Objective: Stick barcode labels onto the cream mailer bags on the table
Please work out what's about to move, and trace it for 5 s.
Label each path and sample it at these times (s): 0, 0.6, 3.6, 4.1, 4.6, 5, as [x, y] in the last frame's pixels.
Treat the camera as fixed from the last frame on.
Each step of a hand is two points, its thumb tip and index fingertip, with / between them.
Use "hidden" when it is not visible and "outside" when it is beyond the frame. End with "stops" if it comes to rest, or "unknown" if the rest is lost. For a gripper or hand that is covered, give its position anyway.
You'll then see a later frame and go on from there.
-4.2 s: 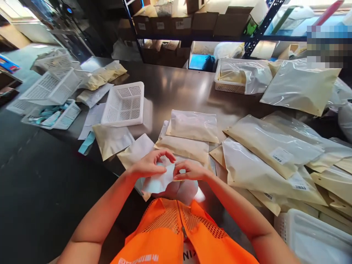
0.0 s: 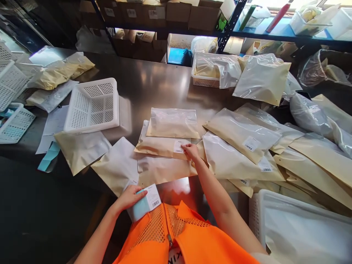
light blue label backing strip: [143, 205] [147, 196] [161, 198] [160, 198] [160, 199] [150, 204]
white barcode label: [152, 197] [158, 186] [176, 178] [177, 180] stops
left hand: [148, 191]/[141, 199] [152, 182]/[145, 189] [164, 187]/[164, 194] [164, 188]/[164, 195] [165, 191]/[163, 198] [152, 187]/[147, 195]
right hand: [181, 146]/[184, 150] [172, 165]/[170, 158] [179, 177]/[181, 178] [175, 179]/[181, 180] [182, 183]/[183, 173] [175, 197]/[171, 194]

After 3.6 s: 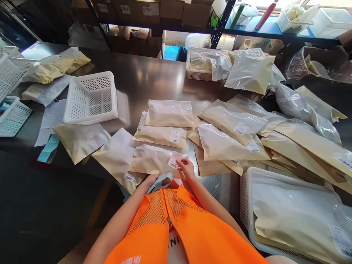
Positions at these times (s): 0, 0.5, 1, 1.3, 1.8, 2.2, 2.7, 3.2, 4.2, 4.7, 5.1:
light blue label backing strip: [161, 182] [160, 182] [160, 182] [152, 184] [157, 174] [158, 164] [164, 158] [136, 205] [146, 173] [150, 164] [153, 155]
white barcode label: hidden hidden hidden hidden hidden hidden hidden hidden [164, 161] [187, 116] [184, 119]
white barcode label: hidden hidden hidden hidden hidden hidden hidden hidden [156, 169] [158, 155] [161, 144]
left hand: [163, 172]/[164, 178] [164, 172]/[164, 179] [164, 174]/[162, 181] [152, 168]/[149, 177] [148, 180]/[153, 172] [147, 174]/[152, 166] [149, 176]/[154, 158] unknown
right hand: [177, 159]/[179, 162] [174, 163]/[179, 164] [180, 166]/[181, 158] [174, 177]/[171, 175] [170, 160]/[170, 148] [176, 142]/[175, 139] [181, 129]/[178, 123] outside [166, 151]/[168, 152] [185, 112]/[190, 115] [193, 115]/[198, 116]

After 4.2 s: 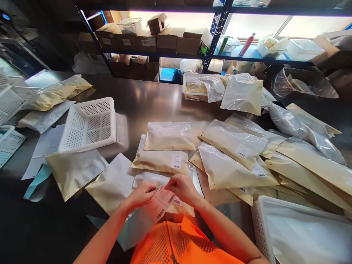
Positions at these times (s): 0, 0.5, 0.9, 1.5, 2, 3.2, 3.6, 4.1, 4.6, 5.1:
light blue label backing strip: [146, 216] [150, 201] [153, 188] [170, 178] [167, 196] outside [130, 243] [98, 213] [101, 194] [84, 230]
small cream mailer bag: [170, 136] [170, 136] [169, 137] [171, 135] [171, 139] hidden hidden hidden [166, 124] [166, 124]
cream mailer bag: [161, 160] [161, 160] [161, 160] [161, 160] [160, 158] hidden hidden hidden [144, 145] [144, 145]
cream mailer bag: [154, 182] [154, 182] [154, 182] [154, 182] [154, 182] hidden hidden hidden [161, 163] [161, 163]
cream mailer bag: [113, 185] [113, 185] [113, 185] [113, 185] [113, 185] [113, 185] [113, 185] [113, 185] [113, 185] [155, 188]
cream mailer bag: [76, 171] [76, 171] [76, 171] [76, 171] [76, 171] [76, 171] [76, 171] [77, 167] [93, 166] [93, 166]
white barcode label: [166, 196] [186, 138] [184, 140] [186, 143] [173, 140] stops
white barcode label: [157, 210] [159, 188] [162, 173] [189, 160] hidden hidden hidden hidden hidden hidden
left hand: [156, 190]/[150, 197] [153, 189]/[147, 198] [155, 173]/[156, 179] [182, 156]/[181, 156] [164, 184]/[166, 189] [119, 259]/[123, 248] [122, 239]/[128, 227] [82, 188]/[81, 187] [98, 187]/[100, 185] [72, 230]/[78, 219]
right hand: [167, 185]/[170, 186] [184, 135]/[189, 137] [192, 137]/[197, 137] [194, 145]/[193, 146] [187, 147]/[186, 148] unknown

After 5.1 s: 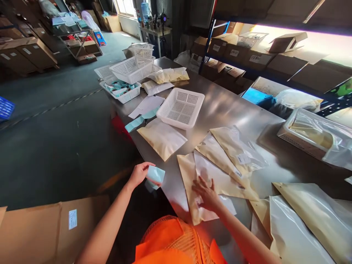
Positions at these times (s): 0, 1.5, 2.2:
light blue label backing strip: [155, 177] [140, 162] [123, 163]
cream mailer bag: [197, 192] [197, 184] [197, 184]
white barcode label: hidden [140, 147] [161, 137]
left hand: [150, 170]/[154, 166] [147, 154]/[139, 154] [129, 156]/[124, 156]
right hand: [198, 204]/[191, 189] [150, 159]/[149, 159] [166, 143]/[168, 147]

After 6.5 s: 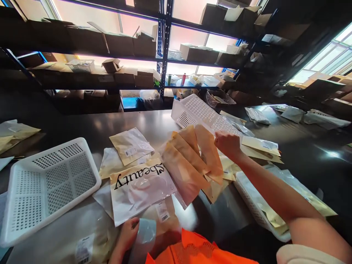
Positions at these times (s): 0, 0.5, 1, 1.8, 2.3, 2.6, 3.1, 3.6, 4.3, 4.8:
light blue label backing strip: [146, 232] [147, 240] [150, 238] outside outside [127, 248] outside outside outside outside
white perforated plastic basket: [202, 120] [225, 75] [171, 126] [168, 129] stops
cream mailer bag with beauty logo: [141, 188] [141, 188] [141, 188] [145, 194] stops
white barcode label: hidden hidden hidden hidden hidden hidden outside [150, 249] [165, 198] [144, 206]
white barcode label: hidden hidden hidden hidden hidden hidden outside outside outside [133, 260]
left hand: [142, 221]/[142, 228] [142, 227]/[143, 233] [142, 229]/[144, 231] [110, 256]/[117, 250] [102, 251]/[107, 244] [123, 244]/[120, 250] [129, 242]/[136, 239] [137, 260]/outside outside outside/[134, 262]
right hand: [219, 136]/[218, 137] [212, 119]/[214, 120] [167, 142]/[169, 142] [153, 165]/[152, 167] [128, 257]/[118, 231] [140, 202]/[139, 210] [134, 251]/[128, 223] [159, 233]/[163, 233] [165, 194]/[171, 194] [155, 225]/[150, 210]

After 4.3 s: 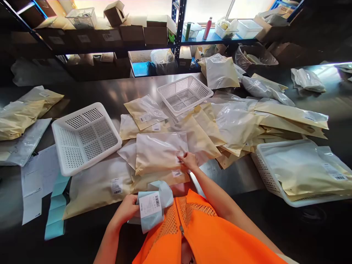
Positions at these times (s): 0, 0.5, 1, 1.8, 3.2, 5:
light blue label backing strip: [152, 206] [155, 201] [155, 195] [156, 180] [174, 196] [181, 188]
cream mailer bag with beauty logo: [161, 153] [161, 153] [144, 155] [138, 157] stops
cream mailer bag: [199, 141] [199, 141] [199, 141] [209, 134] [200, 151] [200, 151]
white barcode label: [179, 159] [158, 164] stops
white barcode label: [150, 205] [153, 197] [154, 192] hidden hidden [219, 193]
left hand: [146, 205]/[150, 204] [151, 201]/[155, 199] [150, 188]/[154, 185] [144, 189]/[150, 185] [167, 181]/[163, 190] [185, 170]/[184, 173]
right hand: [179, 157]/[184, 158] [170, 178]/[165, 167] [173, 149]/[174, 145] [217, 131]/[215, 130] [199, 192]/[198, 193] [224, 193]/[227, 195]

